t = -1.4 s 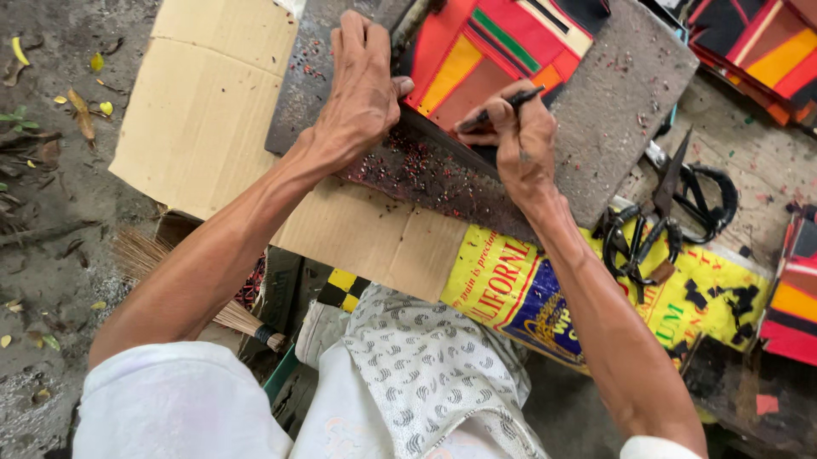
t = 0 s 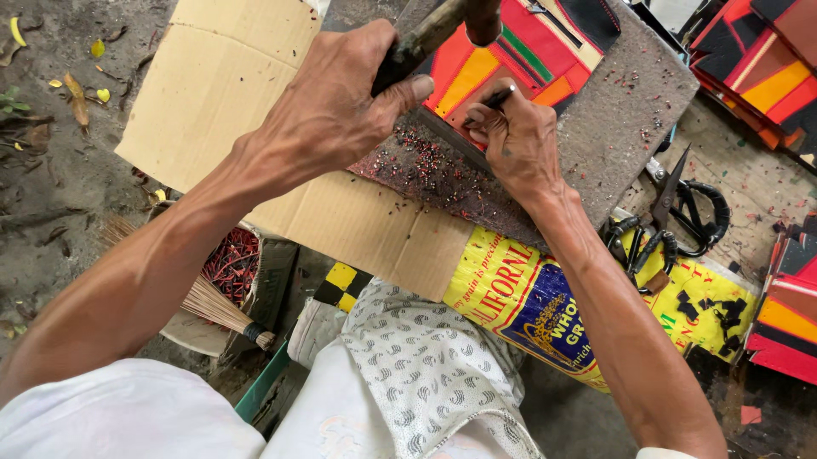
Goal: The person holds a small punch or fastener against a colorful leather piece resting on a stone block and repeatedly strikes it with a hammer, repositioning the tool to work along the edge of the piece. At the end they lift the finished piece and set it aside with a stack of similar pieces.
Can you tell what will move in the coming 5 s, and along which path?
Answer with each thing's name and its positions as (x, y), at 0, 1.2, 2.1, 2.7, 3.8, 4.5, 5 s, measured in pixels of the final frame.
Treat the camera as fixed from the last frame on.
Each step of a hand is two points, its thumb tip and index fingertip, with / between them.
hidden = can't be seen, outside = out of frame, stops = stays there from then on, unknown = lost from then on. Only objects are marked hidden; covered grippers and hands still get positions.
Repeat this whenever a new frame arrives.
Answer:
ball-peen hammer: (431, 33) (492, 27) (429, 112) (425, 110) (516, 38) (434, 122) (441, 138)
black metal hole punch: (490, 105) (477, 102) (506, 109) (501, 114) (487, 113) (518, 105) (562, 142)
left hand: (427, 83)/(385, 74) (459, 76)/(427, 63) (409, 146)/(384, 133) (407, 148)/(377, 138) (474, 92)/(446, 76) (415, 150)/(388, 141) (402, 172)/(394, 163)
right hand: (475, 99)/(483, 107) (459, 107)/(474, 114) (496, 103)/(499, 114) (489, 109)/(492, 116) (471, 116)/(485, 120) (511, 98)/(512, 115) (557, 134)/(546, 142)

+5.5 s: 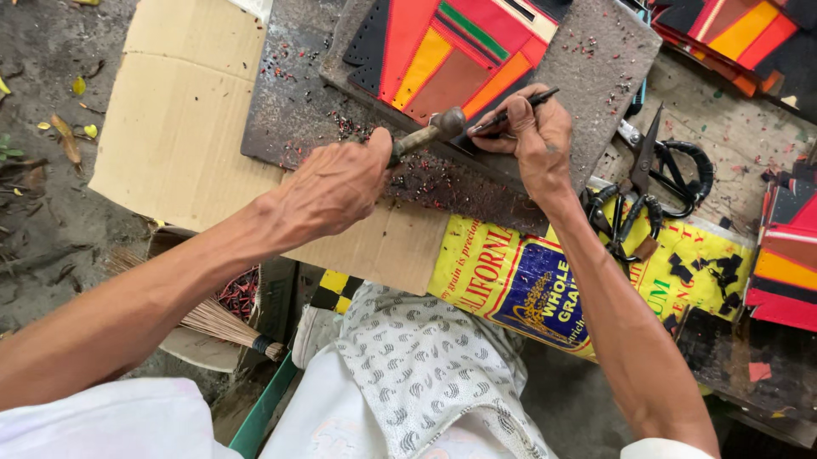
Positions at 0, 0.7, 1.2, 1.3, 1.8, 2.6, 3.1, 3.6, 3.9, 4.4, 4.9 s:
ball-peen hammer: (416, 139) (422, 78) (425, 71) (436, 78) (494, 56) (414, 81) (403, 106) (402, 106) (402, 106) (428, 65) (474, 61)
black metal hole punch: (513, 112) (493, 116) (492, 117) (492, 117) (484, 122) (478, 119) (489, 112) (482, 115) (480, 114) (485, 112) (477, 117)
left hand: (387, 168)/(367, 157) (403, 119)/(370, 119) (406, 123)/(381, 109) (412, 130)/(392, 114) (462, 116)/(433, 92) (399, 115)/(365, 112) (386, 137)/(353, 135) (388, 138)/(354, 135) (385, 135)/(352, 133) (399, 103)/(366, 91) (432, 118)/(397, 101)
right hand: (517, 98)/(508, 108) (482, 116)/(481, 119) (477, 116)/(484, 121) (475, 117)/(483, 123) (467, 125)/(477, 124) (465, 124)/(475, 119) (477, 111)/(479, 118) (474, 110)/(473, 119) (464, 113)/(471, 124) (468, 111)/(476, 118) (458, 117)/(468, 121)

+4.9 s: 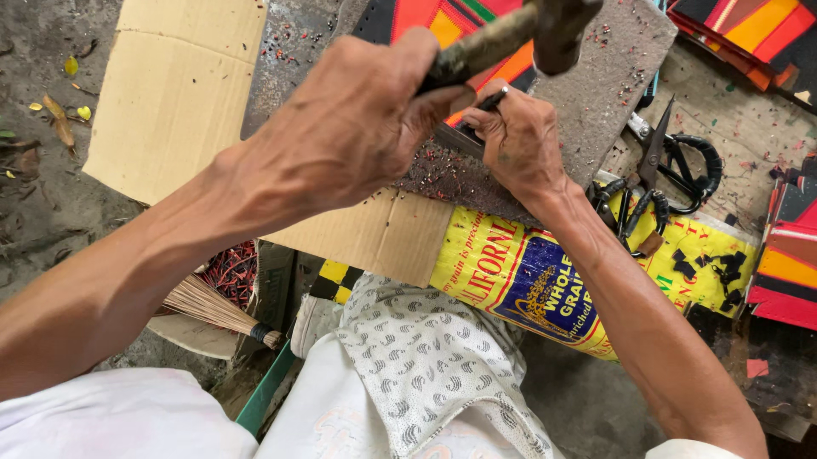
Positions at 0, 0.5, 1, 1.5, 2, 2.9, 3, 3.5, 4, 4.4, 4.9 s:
ball-peen hammer: (492, 43) (477, 51) (420, 54) (405, 85) (403, 87) (434, 23) (430, 32) (412, 67) (479, 33) (488, 12) (477, 15)
black metal hole punch: (488, 105) (482, 105) (481, 100) (504, 95) (488, 94) (479, 95) (480, 95) (479, 98) (475, 97) stops
left hand: (446, 103)/(409, 85) (455, 83)/(419, 69) (401, 95)/(363, 96) (384, 121)/(351, 116) (380, 126)/(351, 122) (400, 77)/(366, 69) (391, 84)/(367, 71) (397, 102)/(363, 100) (445, 87)/(410, 66) (462, 73)/(427, 49) (438, 61)/(418, 42)
right hand: (468, 104)/(479, 109) (464, 108)/(478, 107) (472, 102)/(481, 105) (491, 88)/(491, 99) (477, 93)/(477, 101) (458, 96)/(472, 108) (459, 97)/(473, 106) (461, 99)/(470, 108) (459, 101)/(467, 106) (454, 104)/(465, 105) (452, 103)/(461, 99)

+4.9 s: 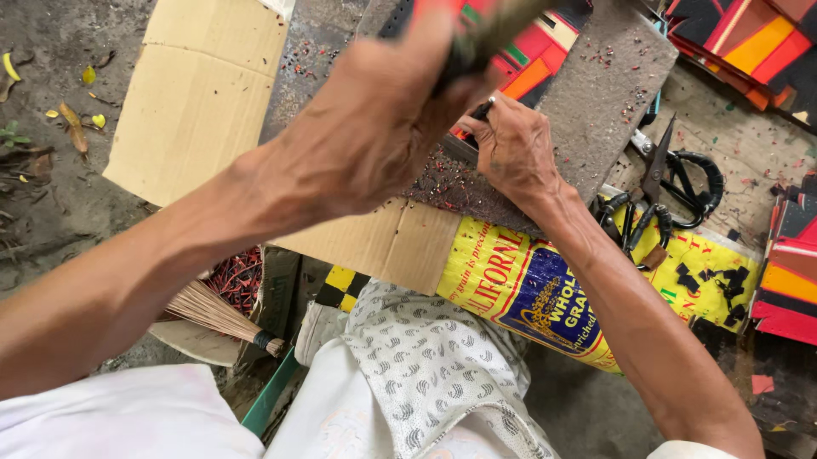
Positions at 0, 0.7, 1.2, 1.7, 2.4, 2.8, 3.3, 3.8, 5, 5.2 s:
ball-peen hammer: (492, 34) (412, 102) (415, 100) (422, 91) (462, 76) (470, 44) (417, 74) (398, 98) outside outside
black metal hole punch: (480, 112) (487, 104) (485, 104) (477, 105) (475, 110) (474, 105) (475, 107) (393, 303) (597, 171) (584, 173)
colorful patchwork leather piece with zipper: (513, 60) (513, 60) (513, 60) (513, 60) (513, 60) (513, 60) (513, 60) (513, 60) (502, 76) (498, 69)
left hand: (455, 77)/(435, 58) (395, 136)/(364, 131) (396, 136)/(364, 133) (401, 119)/(367, 115) (451, 106)/(411, 87) (440, 84)/(409, 83) (404, 116)/(368, 115) (382, 133)/(357, 139) (424, 16)/(413, 9) (432, 11)/outside
right hand: (462, 117)/(471, 113) (481, 97)/(481, 106) (476, 98)/(478, 107) (463, 104)/(469, 113) (460, 111)/(470, 109) (458, 107)/(471, 111) (459, 109)/(475, 111) (406, 273)/(407, 259) (599, 158)/(577, 171) (592, 156)/(568, 167)

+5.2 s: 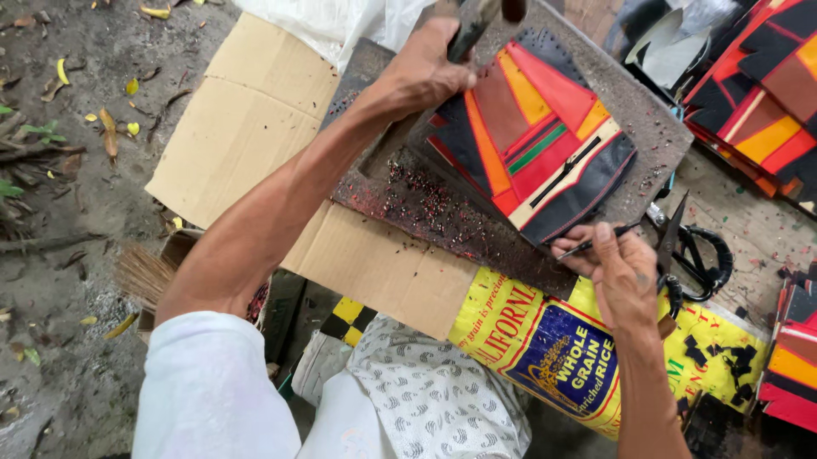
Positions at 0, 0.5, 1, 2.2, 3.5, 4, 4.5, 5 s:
ball-peen hammer: (467, 36) (477, 63) (481, 74) (388, 48) (443, 95) (440, 94) (481, 69) hidden
black metal hole punch: (599, 240) (610, 240) (619, 215) (478, 132) (469, 133) (483, 137) (478, 139) (475, 141)
colorful patchwork leather piece with zipper: (529, 140) (526, 143) (530, 150) (546, 139) stops
left hand: (469, 80)/(462, 62) (460, 106)/(458, 80) (460, 118)/(453, 95) (415, 70)/(390, 49) (430, 129)/(390, 123) (418, 131)/(376, 129) (456, 121)/(425, 106) (469, 91)/(463, 84)
right hand: (608, 225)/(583, 232) (618, 229)/(597, 236) (621, 206)/(610, 208) (461, 130)/(469, 139) (450, 135)/(464, 135) (467, 133)/(475, 138) (458, 140)/(471, 146) (457, 141)/(468, 142)

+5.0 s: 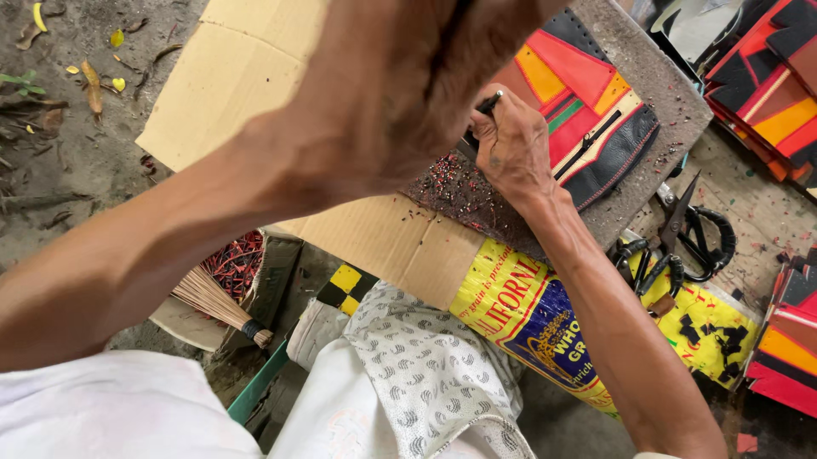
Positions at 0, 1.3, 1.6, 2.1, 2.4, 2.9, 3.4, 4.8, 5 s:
ball-peen hammer: hidden (514, 33) (506, 69) outside (452, 81) (434, 117) (432, 118) (461, 16) outside
black metal hole punch: (485, 107) (492, 115) (492, 114) (488, 117) (486, 116) (488, 121) (503, 121) (505, 127) (509, 126)
left hand: (500, 34)/(492, 28) (477, 92)/(443, 81) (487, 104)/(441, 92) (516, 32)/(503, 20) (433, 113)/(399, 111) (412, 146)/(382, 139) (410, 150)/(380, 140) (472, 75)/(450, 52) (497, 61)/(469, 26)
right hand: (466, 106)/(478, 108) (473, 115)/(488, 122) (476, 115)/(484, 118) (470, 121)/(486, 123) (470, 120)/(485, 117) (473, 121)/(492, 124) (494, 110)/(500, 128) (500, 117)/(498, 129) (501, 115)/(497, 129)

